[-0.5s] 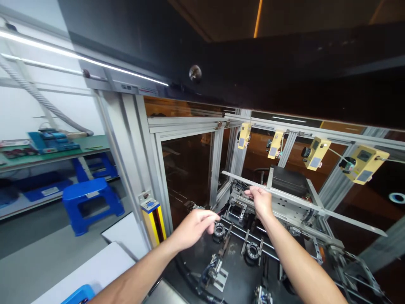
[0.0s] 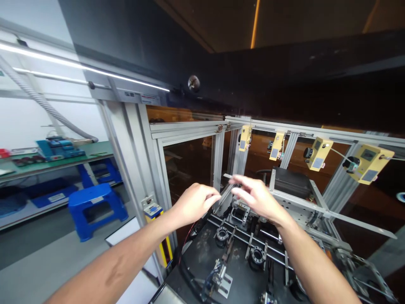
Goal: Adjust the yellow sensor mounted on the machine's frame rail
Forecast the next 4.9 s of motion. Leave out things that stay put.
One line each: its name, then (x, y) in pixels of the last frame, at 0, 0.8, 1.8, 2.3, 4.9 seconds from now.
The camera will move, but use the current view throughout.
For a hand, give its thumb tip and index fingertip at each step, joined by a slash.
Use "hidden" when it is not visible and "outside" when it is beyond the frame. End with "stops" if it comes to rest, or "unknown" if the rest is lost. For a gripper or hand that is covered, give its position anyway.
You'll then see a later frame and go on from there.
thin copper wire: (227, 188) (228, 163) hidden hidden hidden
left hand: (218, 197)/(218, 205) (207, 168)/(207, 174) (223, 166)/(221, 173) (232, 162)/(231, 167) (246, 157)/(245, 155)
right hand: (236, 189)/(234, 183) (252, 157)/(249, 157) (244, 168)/(239, 166) (238, 164)/(240, 166) unknown

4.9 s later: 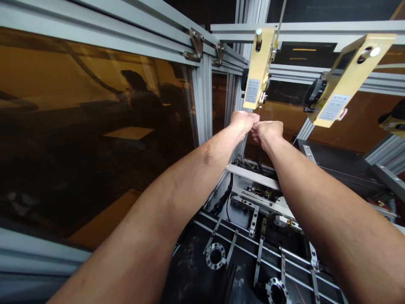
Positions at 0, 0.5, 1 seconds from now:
left hand: (261, 122)/(259, 118) (261, 112)/(261, 115) (265, 111)/(262, 109)

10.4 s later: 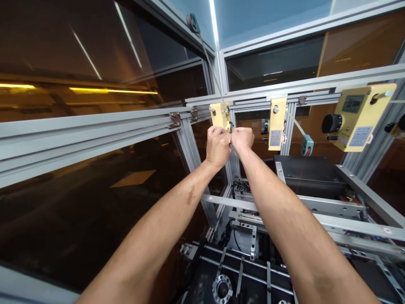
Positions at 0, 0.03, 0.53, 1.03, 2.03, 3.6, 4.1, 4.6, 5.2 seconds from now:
thin copper wire: hidden hidden hidden (233, 153) (222, 133) (158, 237) (180, 232) (178, 222) (190, 217)
left hand: (225, 140)/(230, 146) (226, 140)/(230, 147) (227, 143)/(232, 148) (227, 161)/(231, 167) (214, 129)/(216, 134) (117, 262)/(125, 246) (172, 240)/(178, 240) (174, 228)/(175, 226) (187, 218)/(190, 215)
right hand: (233, 135)/(229, 131) (233, 135)/(229, 131) (231, 135)/(230, 128) (235, 152)/(232, 144) (227, 143)/(224, 135) (183, 217)/(167, 217) (182, 230)/(176, 217) (185, 223)/(179, 224) (197, 215)/(193, 216)

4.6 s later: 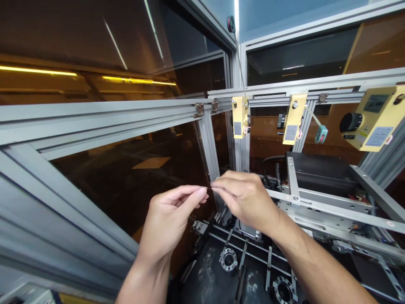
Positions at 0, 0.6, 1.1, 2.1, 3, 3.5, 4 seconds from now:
tension arm with teal pulley: (231, 25) (231, 25) (231, 25) (223, 97) (222, 99) (223, 96) hidden
thin copper wire: (209, 187) (216, 187) (226, 94) (233, 102) (227, 102) (228, 101) (226, 77)
left hand: (206, 191)/(205, 191) (214, 187)/(215, 186) (201, 44)/(201, 32) (220, 96)/(228, 85) (219, 102)/(228, 90) (224, 101)/(225, 90) (227, 73)/(223, 80)
right hand: (216, 187)/(209, 189) (223, 185)/(217, 187) (232, 91)/(229, 95) (236, 109)/(236, 104) (227, 105)/(233, 97) (229, 105)/(241, 88) (228, 88)/(228, 73)

